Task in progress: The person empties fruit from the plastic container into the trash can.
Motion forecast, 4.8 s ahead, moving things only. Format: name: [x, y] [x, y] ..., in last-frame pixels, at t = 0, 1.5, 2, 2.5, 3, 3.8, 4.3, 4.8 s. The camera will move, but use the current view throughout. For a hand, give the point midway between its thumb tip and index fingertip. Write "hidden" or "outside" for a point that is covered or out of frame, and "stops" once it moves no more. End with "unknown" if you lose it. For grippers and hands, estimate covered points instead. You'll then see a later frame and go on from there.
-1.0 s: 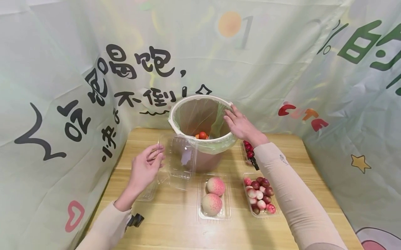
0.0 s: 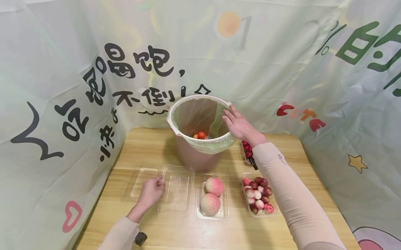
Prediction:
clear plastic container: [176, 189] [174, 197] stops
left hand: [167, 182] [170, 178] [204, 189] [208, 191] [211, 197] [202, 194] [206, 192] [206, 195]

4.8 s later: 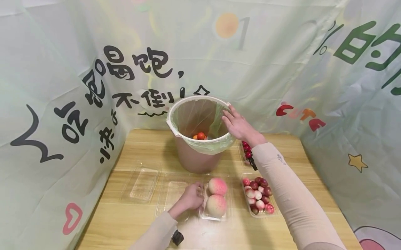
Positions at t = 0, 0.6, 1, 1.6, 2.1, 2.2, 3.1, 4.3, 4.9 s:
clear plastic container: [215, 198] [213, 195] [209, 185] [205, 172] [200, 141] [200, 135] [201, 116] [198, 111] [197, 106]
pink peach: [217, 186] [216, 182] [212, 171] [208, 156] [197, 128] [196, 123] [196, 106] [194, 97] [192, 97]
pink and cream peach: [216, 205] [213, 202] [209, 194] [204, 181] [198, 151] [197, 145] [199, 123] [196, 116] [195, 115]
left hand: [206, 195] [202, 188] [197, 179] [192, 165] [187, 139] [187, 134] [187, 116] [183, 104] [183, 102]

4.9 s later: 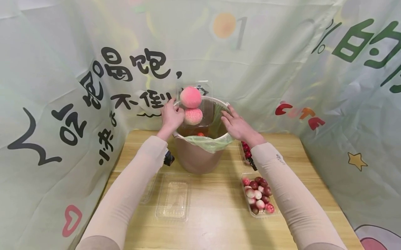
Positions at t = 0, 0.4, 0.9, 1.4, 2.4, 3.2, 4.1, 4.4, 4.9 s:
clear plastic container: [195, 106] [196, 108] [194, 106] [191, 98] [191, 98] [195, 103] [202, 114] [203, 120] [203, 144]
pink peach: [190, 97] [201, 106] [212, 122] hidden hidden hidden hidden hidden hidden
pink and cream peach: [193, 116] [193, 120] [199, 130] hidden hidden hidden hidden hidden hidden
left hand: [181, 102] [183, 103] [182, 103] [180, 100] [180, 100] [182, 103] [190, 117] [189, 121] [190, 143]

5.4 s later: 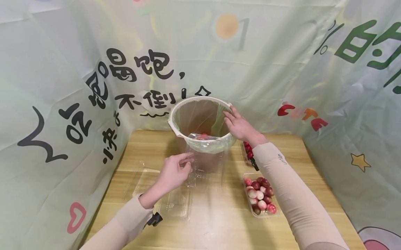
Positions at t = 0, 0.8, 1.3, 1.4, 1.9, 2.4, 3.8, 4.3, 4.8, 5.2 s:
clear plastic container: [207, 160] [209, 178] [212, 190] [214, 192] [218, 199] [220, 204] stops
left hand: [195, 160] [198, 177] [202, 192] [204, 195] [210, 204] [209, 208] [182, 163] [163, 108] [181, 105] [182, 109]

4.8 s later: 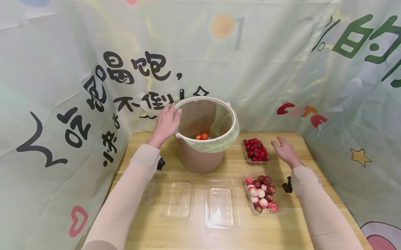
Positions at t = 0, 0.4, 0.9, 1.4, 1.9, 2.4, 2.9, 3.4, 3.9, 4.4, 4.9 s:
clear plastic cherry container: [256, 151] [256, 151] [256, 151] [253, 150] [251, 150] [252, 146] [251, 136] [252, 125] [248, 112] [239, 100] [225, 97]
pile of red cherries: [256, 149] [256, 149] [256, 149] [252, 148] [250, 148] [251, 143] [249, 135] [250, 123] [247, 111] [238, 100] [225, 98]
right hand: [280, 138] [277, 147] [275, 154] [273, 155] [273, 156] [273, 151] [273, 141] [275, 130] [274, 116] [266, 105] [253, 103]

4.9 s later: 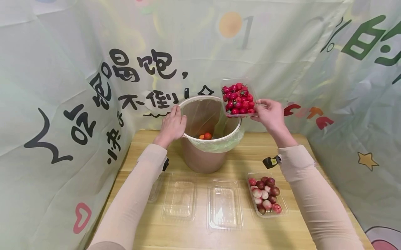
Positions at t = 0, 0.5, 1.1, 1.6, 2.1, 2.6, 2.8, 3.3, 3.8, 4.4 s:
clear plastic cherry container: [238, 98] [229, 100] [224, 100] [222, 100] [221, 101] [222, 99] stops
pile of red cherries: [238, 99] [230, 100] [224, 103] [223, 101] [223, 104] [223, 103] [223, 103] [223, 103] [222, 106] [222, 103]
right hand: [259, 104] [252, 101] [248, 99] [246, 98] [245, 97] stops

